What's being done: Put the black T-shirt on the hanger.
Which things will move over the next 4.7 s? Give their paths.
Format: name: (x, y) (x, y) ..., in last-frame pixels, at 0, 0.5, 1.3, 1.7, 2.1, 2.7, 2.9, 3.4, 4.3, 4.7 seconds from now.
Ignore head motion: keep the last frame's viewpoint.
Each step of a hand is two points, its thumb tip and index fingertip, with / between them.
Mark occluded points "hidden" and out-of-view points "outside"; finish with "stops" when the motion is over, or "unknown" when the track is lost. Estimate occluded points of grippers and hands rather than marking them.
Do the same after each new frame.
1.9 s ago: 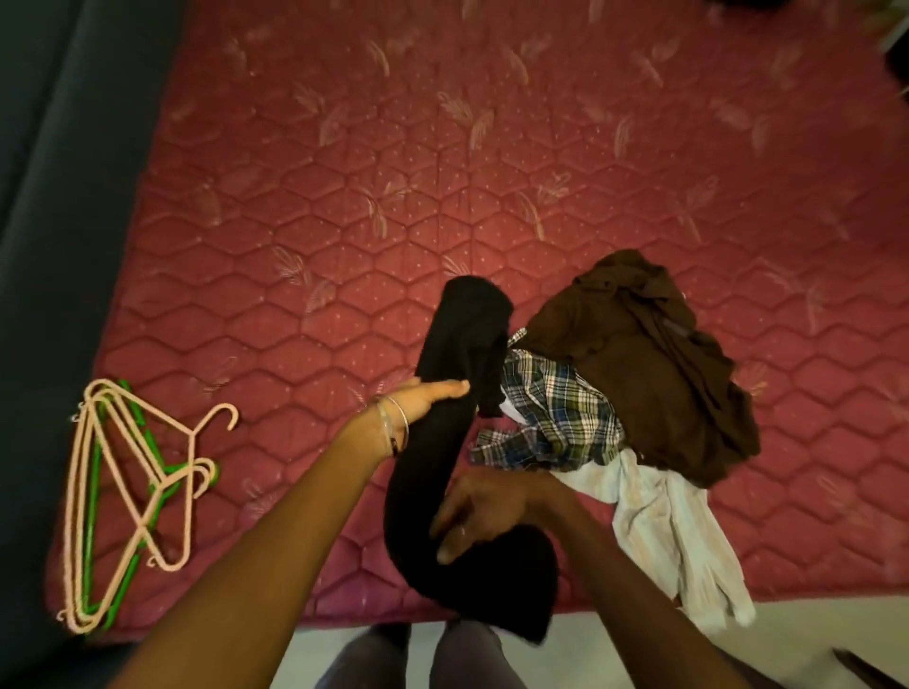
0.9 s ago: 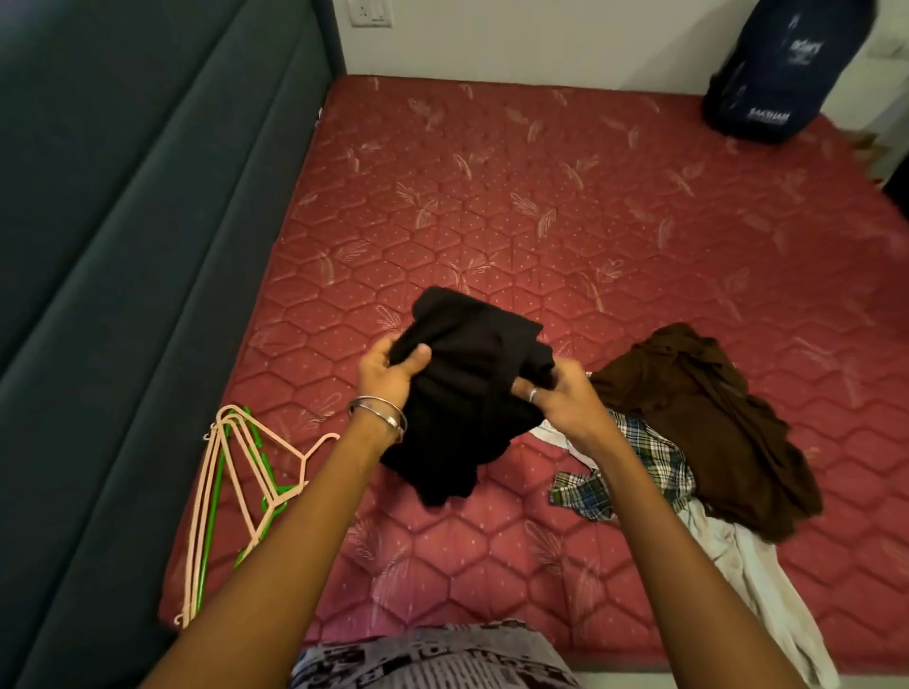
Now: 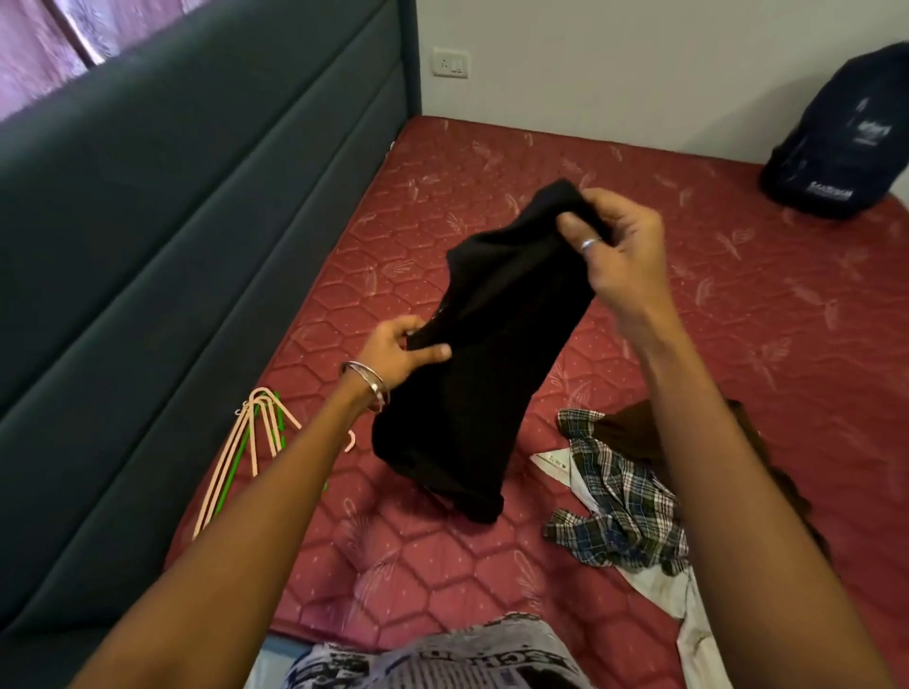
black T-shirt: (483, 355) (473, 343) (492, 478) (446, 500) (375, 502) (361, 497) (370, 483) (410, 471) (449, 440) (446, 420)
peach plastic hanger: (271, 430) (271, 430) (271, 430) (271, 430) (271, 430) (276, 422) (294, 362) (410, 303) (487, 349) (505, 324)
left hand: (447, 357)/(432, 347) (364, 288)/(354, 271) (394, 446)/(381, 468) (357, 539)/(354, 549) (284, 504)/(284, 503) (274, 500)/(274, 502) (284, 490)/(284, 493) (336, 419)/(336, 425) (359, 318)/(359, 317) (391, 310)/(383, 307)
right hand: (561, 223)/(551, 206) (656, 235)/(657, 236) (608, 451)/(597, 426) (531, 456)/(538, 445) (334, 446)/(338, 443) (306, 425)/(313, 423) (330, 374)/(324, 372) (442, 327)/(435, 323) (540, 347)/(528, 340) (572, 318)/(562, 316)

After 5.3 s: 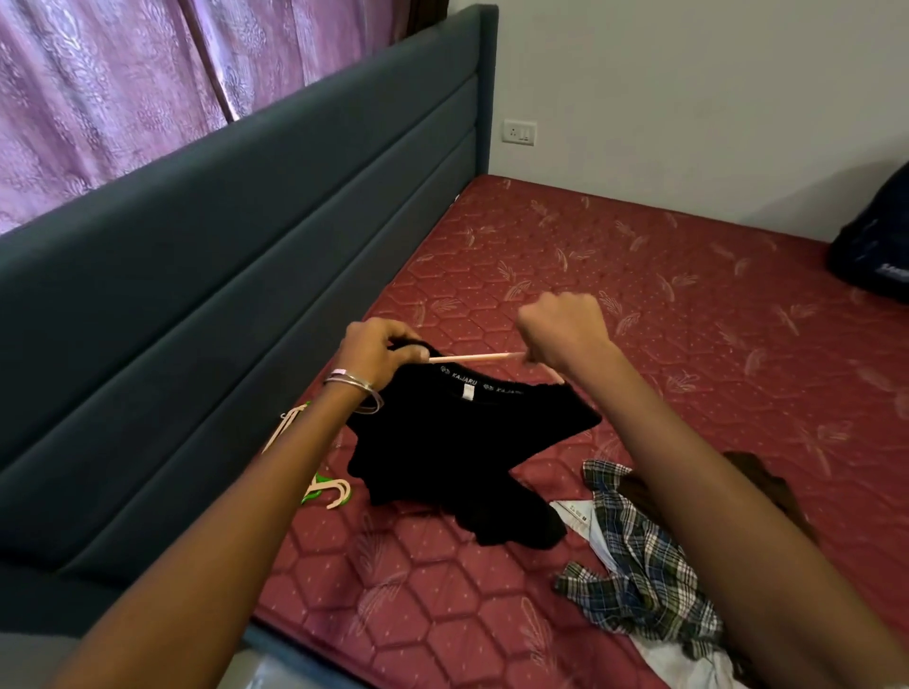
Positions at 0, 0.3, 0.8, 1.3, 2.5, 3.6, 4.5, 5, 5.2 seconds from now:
black T-shirt: (454, 440) (458, 431) (456, 420) (457, 397) (389, 377) hidden hidden hidden hidden
peach plastic hanger: (500, 361) (499, 350) (498, 307) (489, 248) (391, 183) hidden hidden hidden hidden
left hand: (427, 353)/(423, 345) (412, 361)/(414, 346) (396, 325)/(396, 321) (425, 254)/(428, 247) (320, 180)/(340, 200) unknown
right hand: (535, 345)/(534, 328) (525, 342)/(530, 316) (525, 270)/(510, 267) (523, 182)/(495, 186) (520, 189)/(547, 162) unknown

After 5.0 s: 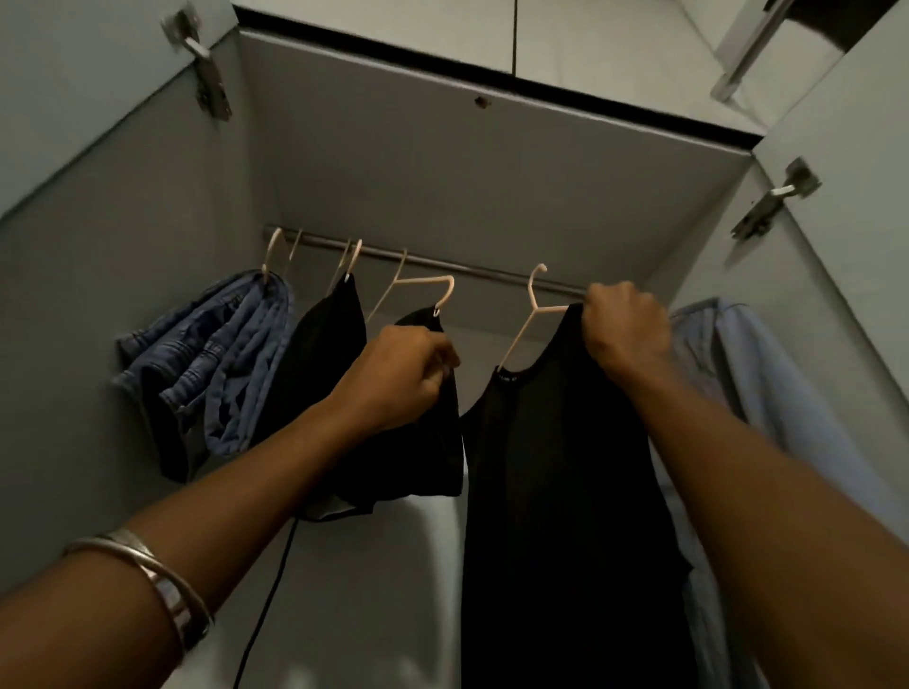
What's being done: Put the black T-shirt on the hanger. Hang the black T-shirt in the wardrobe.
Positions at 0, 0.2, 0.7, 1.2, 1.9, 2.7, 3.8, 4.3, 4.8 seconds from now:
black T-shirt: (568, 519) (563, 529) (507, 461) (471, 437) (455, 473) (410, 591) hidden hidden hidden
peach plastic hanger: (537, 330) (527, 382) (480, 321) (455, 281) (437, 283) hidden hidden hidden hidden
left hand: (441, 360)/(461, 353) (477, 384)/(488, 369) (428, 265)/(444, 268) (392, 246)/(412, 249) (365, 281)/(387, 285) (506, 477)/(536, 484) unknown
right hand: (602, 300)/(601, 300) (585, 358)/(584, 357) (518, 301)/(518, 298) (482, 265)/(478, 262) (454, 273)/(458, 275) (631, 444)/(642, 474) unknown

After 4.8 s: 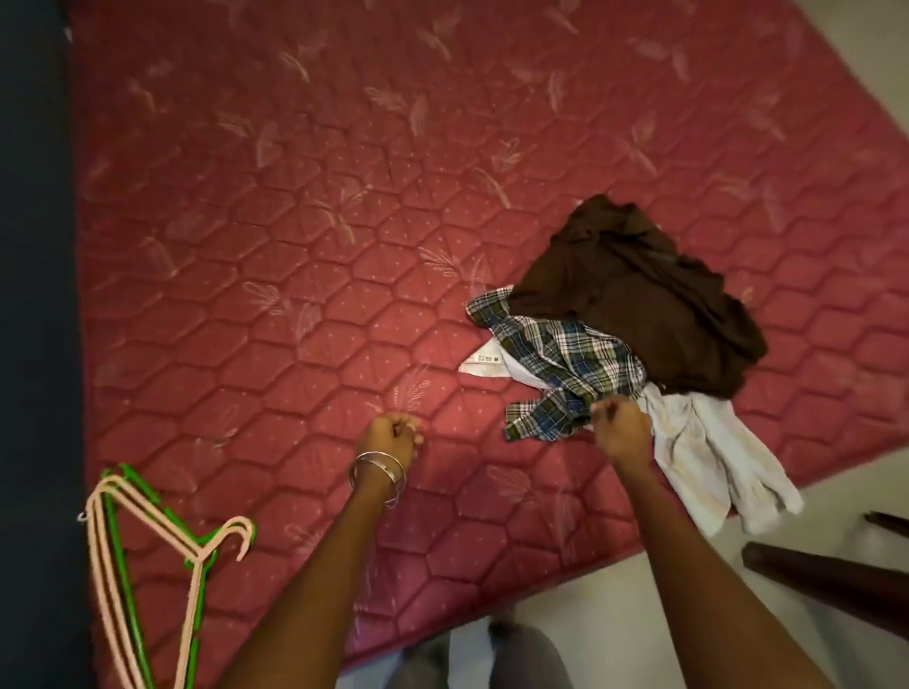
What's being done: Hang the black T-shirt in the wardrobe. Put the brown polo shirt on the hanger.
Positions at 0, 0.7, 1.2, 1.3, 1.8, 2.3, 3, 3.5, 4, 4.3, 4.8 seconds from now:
brown polo shirt: (639, 298) (639, 298) (649, 281) (652, 283) (673, 285) (618, 302) (511, 265) (276, 496) (393, 480) (361, 415) (332, 381)
left hand: (404, 429)/(419, 430) (529, 345)/(543, 343) (612, 279)/(617, 307) (613, 287)/(603, 305) (690, 200)/(694, 190) (479, 279)/(460, 287) (588, 126)/(493, 66) (123, 505)/(159, 433) (297, 541)/(261, 508) (184, 441)/(147, 420) (135, 339)/(75, 267)
right hand: (597, 410)/(595, 416) (645, 308)/(641, 310) (663, 299)/(657, 310) (650, 327)/(645, 335) (755, 235)/(758, 221) (707, 213)/(721, 221) (756, 20)/outside (511, 378)/(366, 352) (484, 300)/(445, 285) (498, 303)/(471, 296) (344, 211)/(323, 176)

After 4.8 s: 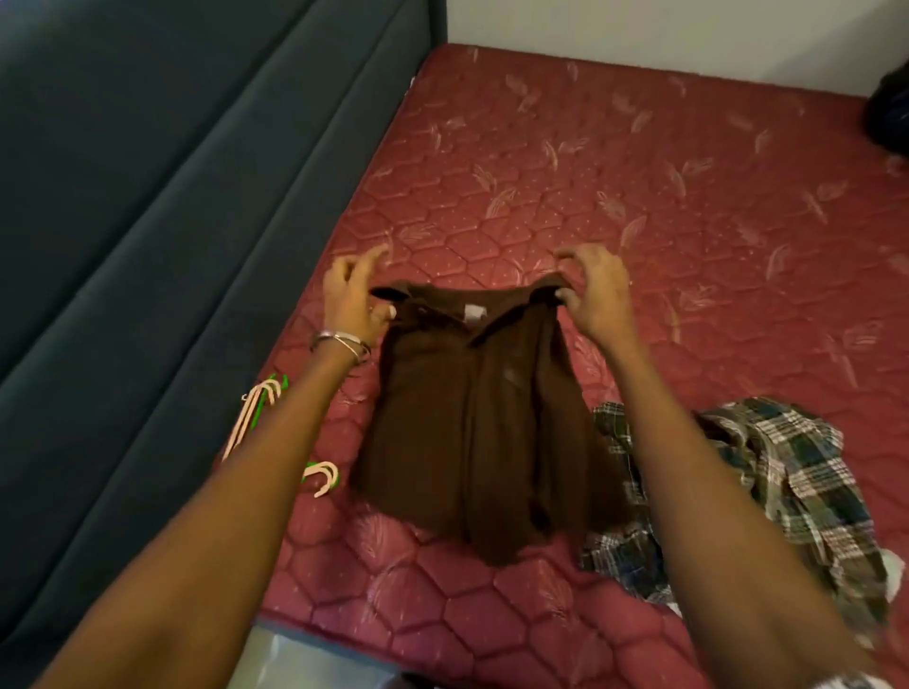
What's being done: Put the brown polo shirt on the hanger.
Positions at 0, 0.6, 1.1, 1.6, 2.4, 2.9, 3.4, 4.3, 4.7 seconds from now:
brown polo shirt: (476, 412) (450, 410) (448, 472) (447, 508) (444, 482) stops
peach plastic hanger: (259, 477) (259, 477) (259, 477) (259, 477) (259, 477) (261, 464) (372, 377) (457, 332) (450, 331)
left hand: (384, 316)/(383, 258) (420, 501)/(418, 496) (381, 568)/(349, 541) (377, 584)/(363, 551) (244, 500)/(252, 494) (235, 448)/(233, 451) (316, 415)/(329, 411) (405, 299)/(406, 294) (426, 369)/(402, 366)
right hand: (560, 299)/(559, 269) (495, 507)/(502, 509) unknown

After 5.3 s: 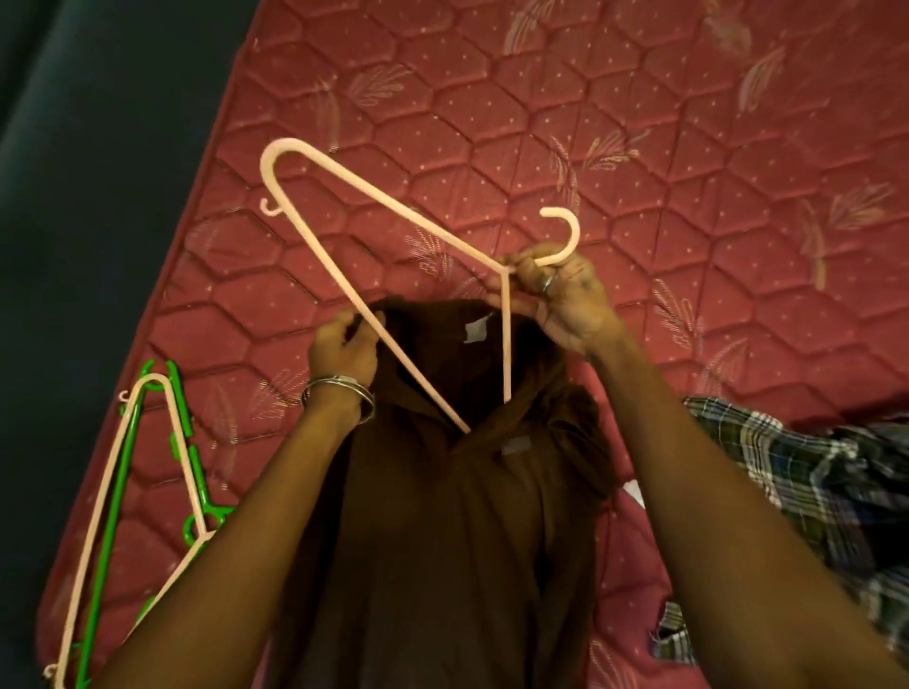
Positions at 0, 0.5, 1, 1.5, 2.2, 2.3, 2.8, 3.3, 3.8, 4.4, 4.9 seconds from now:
brown polo shirt: (447, 504) (432, 518) (438, 517) (452, 492) (467, 496) (466, 500) (461, 499) (462, 506) (460, 508) (454, 503) (455, 501)
peach plastic hanger: (433, 284) (488, 356) (490, 368) (477, 293) (485, 318) stops
left hand: (375, 312)/(378, 312) (331, 305)/(330, 314) (364, 293)/(354, 288) (386, 328)/(383, 312) (455, 387)/(447, 384) (463, 386)/(454, 388) (460, 384)/(460, 390) (463, 387)/(461, 392) (465, 389)/(464, 395) (451, 392)/(455, 400) (433, 364)/(426, 345)
right hand: (519, 263)/(515, 265) (557, 318)/(560, 317) (516, 334)/(511, 337) (493, 247)/(497, 213) (476, 384)/(481, 398) (483, 376)/(489, 381) (492, 401)/(489, 402) (481, 408)/(496, 392) (475, 406)/(479, 395) (474, 411)/(477, 396) (493, 368)/(496, 376)

